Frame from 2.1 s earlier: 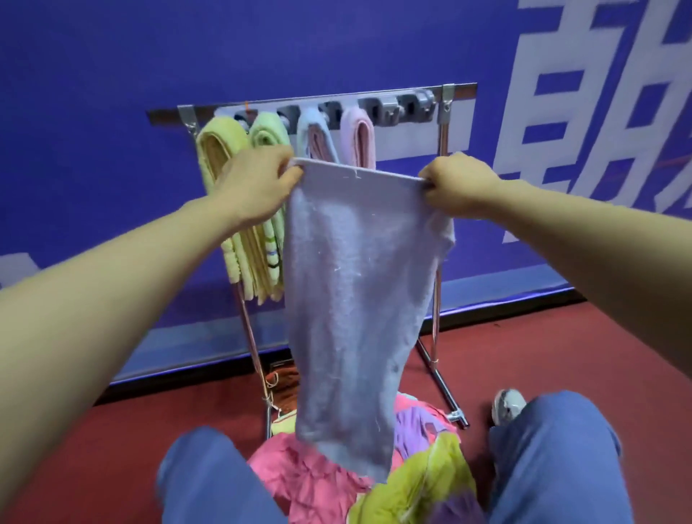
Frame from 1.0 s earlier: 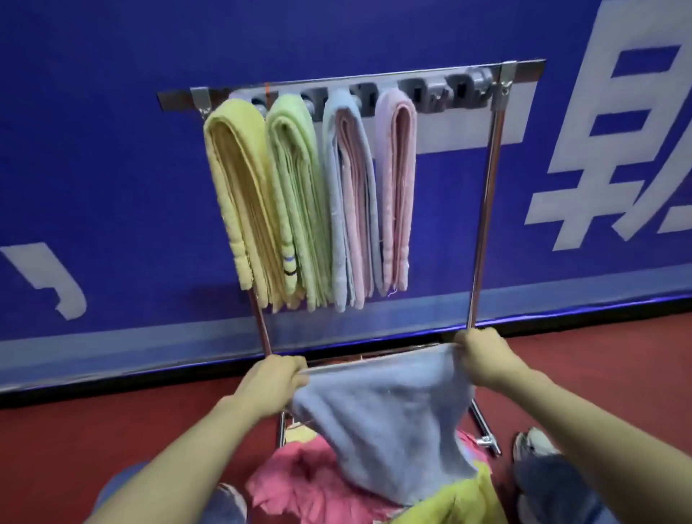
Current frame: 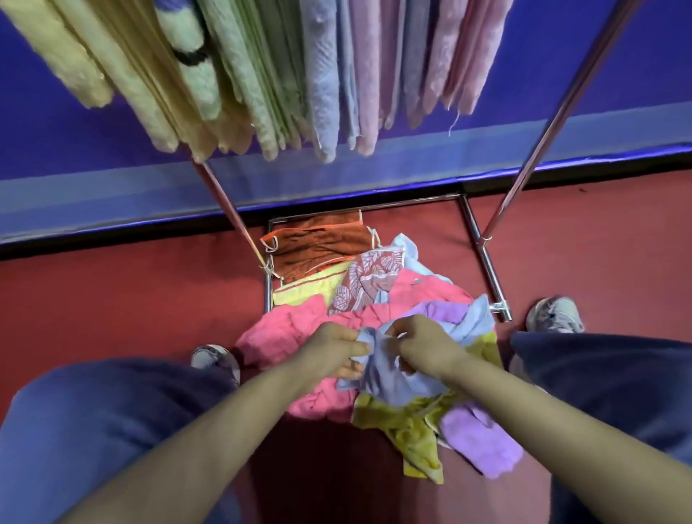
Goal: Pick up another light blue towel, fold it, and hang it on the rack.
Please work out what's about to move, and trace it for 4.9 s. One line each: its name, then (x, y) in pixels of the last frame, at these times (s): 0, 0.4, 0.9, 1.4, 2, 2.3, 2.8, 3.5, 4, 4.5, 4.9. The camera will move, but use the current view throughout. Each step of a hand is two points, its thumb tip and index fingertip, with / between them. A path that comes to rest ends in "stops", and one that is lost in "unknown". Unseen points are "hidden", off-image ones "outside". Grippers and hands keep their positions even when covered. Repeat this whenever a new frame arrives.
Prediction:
light blue towel: (391, 362) (420, 334) (386, 345) (383, 351) (370, 346) (374, 341) (362, 325) (363, 329) (373, 320) (402, 335) (382, 341)
left hand: (366, 353)/(368, 348) (375, 354)/(364, 352) (365, 340)/(361, 325) (359, 338)/(367, 321) (351, 332)/(366, 330) (333, 318)/(346, 317) (305, 308)/(306, 301) (309, 304)/(324, 296) (316, 301)/(318, 307) (350, 353)/(391, 324) (350, 337)/(358, 293)
right hand: (393, 343)/(391, 354) (381, 341)/(377, 335) (375, 333)/(383, 331) (379, 348)/(365, 334) (369, 366)/(360, 347) (389, 353)/(401, 351) (404, 288)/(389, 275) (401, 295)/(399, 296) (420, 265)/(417, 259) (430, 269)/(423, 267) (374, 321)/(376, 317)

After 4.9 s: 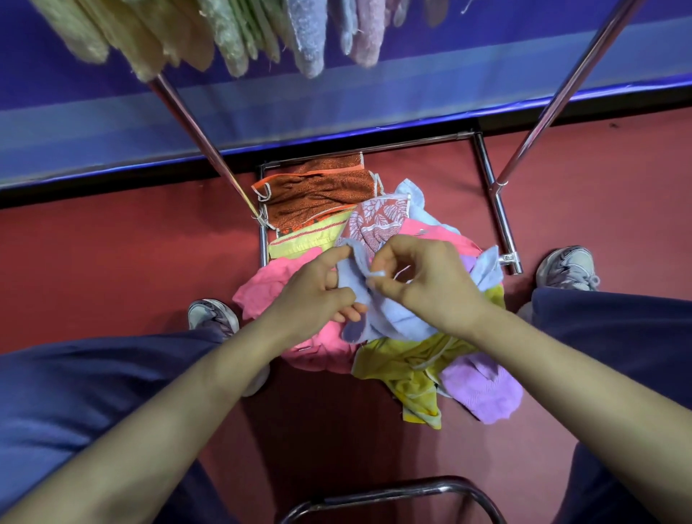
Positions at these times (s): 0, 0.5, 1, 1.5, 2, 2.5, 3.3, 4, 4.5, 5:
light blue towel: (384, 303) (382, 310) (384, 333) (456, 416) hidden hidden hidden outside (470, 513) (425, 481)
left hand: (349, 297)/(358, 249) (351, 307)/(353, 254) (347, 328)/(375, 289) (383, 313)/(366, 275) unknown
right hand: (376, 281)/(378, 277) (372, 291)/(366, 284) (371, 306)/(362, 297) (468, 332)/(442, 291) unknown

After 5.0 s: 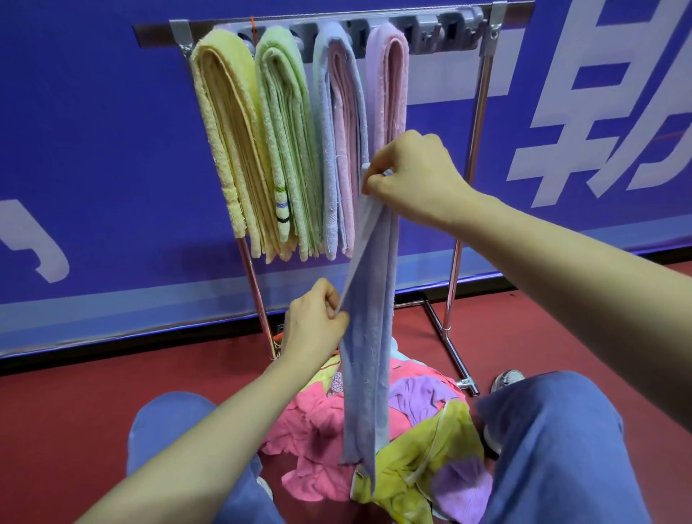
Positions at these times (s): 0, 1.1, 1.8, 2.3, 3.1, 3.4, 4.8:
light blue towel: (368, 324) (374, 322) (377, 293) (392, 324) (377, 270) (404, 327) (384, 295)
left hand: (336, 317)/(333, 310) (354, 298)/(339, 292) (377, 293)/(368, 300) (366, 262)/(358, 264) (346, 264)/(347, 261) (389, 310)/(359, 304) (351, 275)/(367, 252)
right hand: (381, 178)/(372, 184) (391, 172)/(373, 182) (381, 173)/(362, 172) (399, 240)/(386, 224) (418, 243)/(428, 239) (406, 258)/(398, 250) (404, 272)/(406, 259)

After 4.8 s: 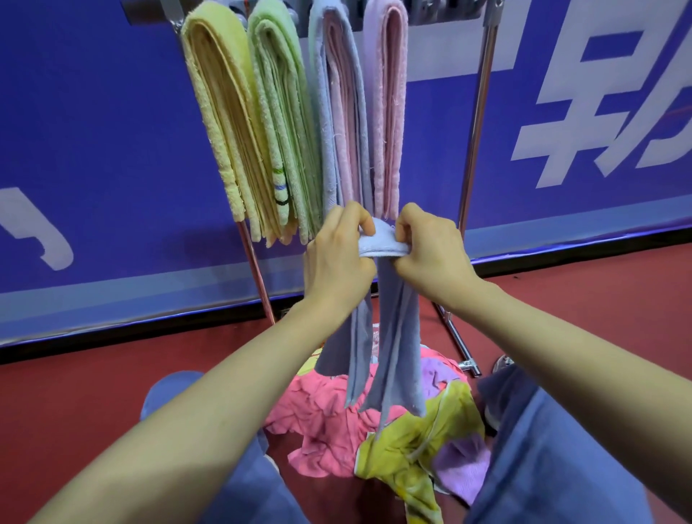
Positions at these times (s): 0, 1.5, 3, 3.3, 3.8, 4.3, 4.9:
light blue towel: (383, 276) (370, 77) (368, 72) (363, 79) (364, 83) (360, 85) (367, 89)
left hand: (349, 255)/(366, 232) outside (350, 115)/(358, 105) (348, 133)/(350, 122) (364, 137)/(363, 127) (362, 143)/(359, 131) (377, 154)/(368, 147)
right hand: (404, 252)/(405, 238) outside (413, 92)/(421, 92) (415, 118)/(426, 115) (387, 115)/(392, 125) (392, 130)/(398, 125) (410, 134)/(420, 137)

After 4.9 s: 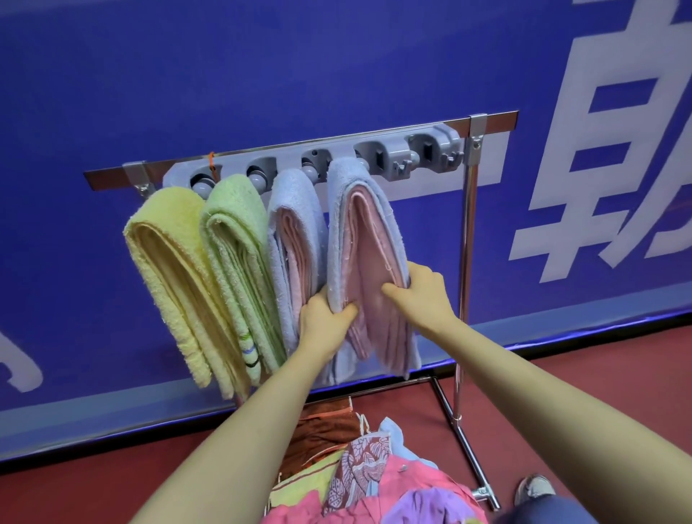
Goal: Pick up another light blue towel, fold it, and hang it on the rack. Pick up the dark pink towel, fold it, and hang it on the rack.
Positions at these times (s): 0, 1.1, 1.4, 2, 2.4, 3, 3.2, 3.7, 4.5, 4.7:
light blue towel: (348, 216) (343, 232) (342, 233) (355, 234) (314, 518) stops
dark pink towel: (409, 483) (409, 483) (409, 483) (409, 483) (409, 483) (409, 483) (409, 483) (413, 466) (442, 467) (448, 485)
light blue towel: (397, 441) (397, 441) (397, 441) (397, 441) (397, 441) (397, 441) (397, 441) (405, 438) (415, 483) (415, 494)
left hand: (356, 303)/(347, 291) (347, 349)/(356, 343) (353, 335)/(356, 338) (394, 335)/(376, 315) (379, 470)/(390, 461) outside (374, 503)/(379, 497) (377, 499)/(376, 497) outside outside
right hand: (390, 288)/(400, 293) (351, 332)/(380, 314) (374, 322)/(381, 311) (388, 329)/(387, 327) (396, 436)/(392, 447) outside (404, 511)/(402, 493) (401, 515)/(404, 492) outside outside

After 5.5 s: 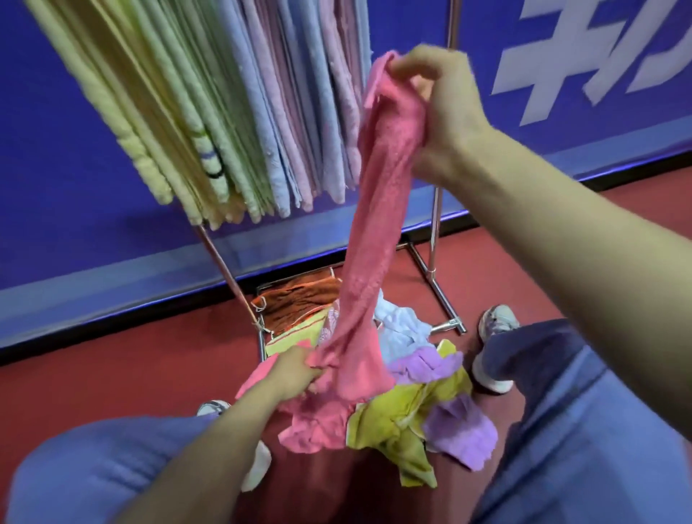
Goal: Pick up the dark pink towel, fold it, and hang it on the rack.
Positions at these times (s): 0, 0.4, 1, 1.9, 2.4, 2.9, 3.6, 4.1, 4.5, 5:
dark pink towel: (373, 232) (365, 348) (362, 350) (336, 413) (357, 357) (348, 332) (303, 360) (322, 321) (304, 327) (303, 323)
left hand: (315, 371)/(322, 376) (346, 309)/(352, 285) (336, 307)/(339, 269) (346, 331)/(341, 359) (294, 360)/(285, 372) (229, 315)/(236, 318) (272, 302)/(286, 283) (327, 297)/(326, 286) (265, 291)/(271, 289) (305, 300)/(312, 293)
right hand: (384, 74)/(393, 83) (325, 271)/(338, 293) (334, 260)/(367, 280) (346, 350)/(353, 347) (390, 229)/(408, 248) (411, 228)/(423, 241) (325, 363)/(340, 364) (324, 305)/(329, 310) (326, 364)/(329, 366) (315, 341)/(315, 341)

